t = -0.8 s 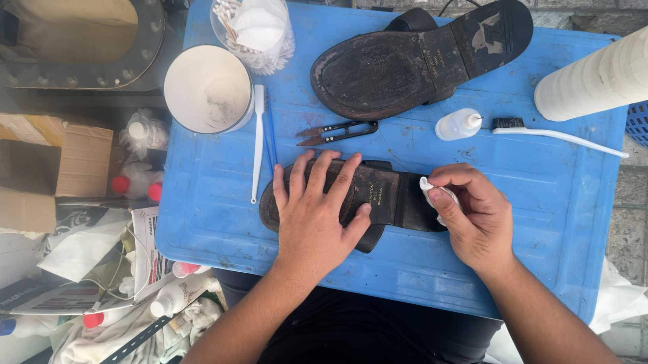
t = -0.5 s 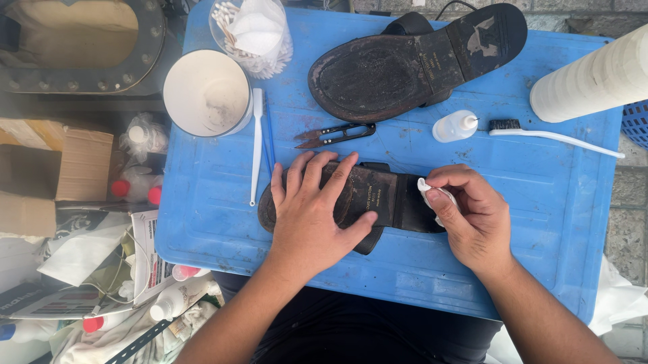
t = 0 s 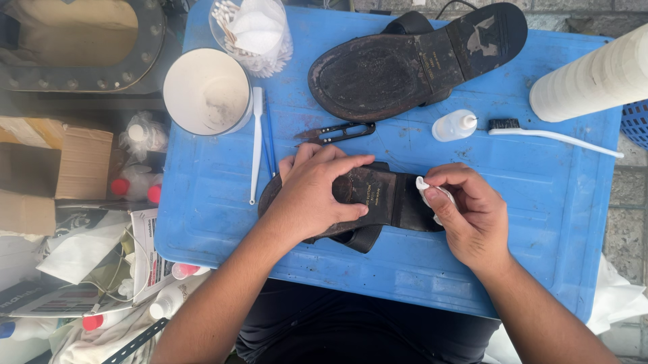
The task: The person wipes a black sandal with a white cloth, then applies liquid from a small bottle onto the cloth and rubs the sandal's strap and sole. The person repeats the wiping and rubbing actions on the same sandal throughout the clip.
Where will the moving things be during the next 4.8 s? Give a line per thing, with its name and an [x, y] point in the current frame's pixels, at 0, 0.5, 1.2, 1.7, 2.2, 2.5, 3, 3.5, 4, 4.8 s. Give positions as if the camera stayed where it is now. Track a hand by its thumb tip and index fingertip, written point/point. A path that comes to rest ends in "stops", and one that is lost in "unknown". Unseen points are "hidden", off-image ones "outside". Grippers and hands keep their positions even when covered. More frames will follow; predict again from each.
left hand: [366, 218]/[372, 164] [359, 217]/[373, 163] [362, 217]/[373, 168] [365, 222]/[375, 166] [364, 219]/[378, 163] [368, 220]/[380, 163] [366, 200]/[366, 163] [368, 180]/[364, 167] [366, 186]/[363, 166] [368, 179]/[364, 169]

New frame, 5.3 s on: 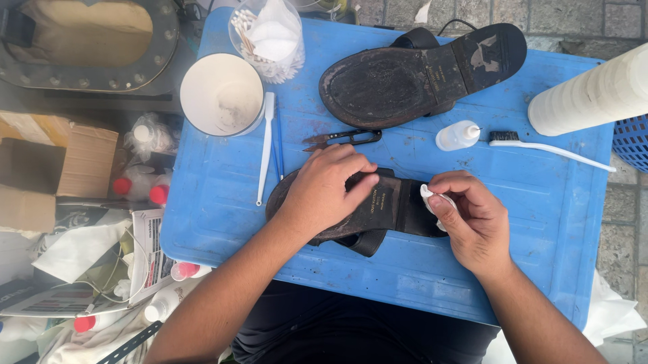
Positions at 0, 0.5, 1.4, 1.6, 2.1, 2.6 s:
left hand: [375, 182]/[369, 174] [375, 175]/[372, 171] [369, 253]/[356, 181] [368, 243]/[374, 212] [379, 202]/[369, 165] [377, 205]/[368, 176]

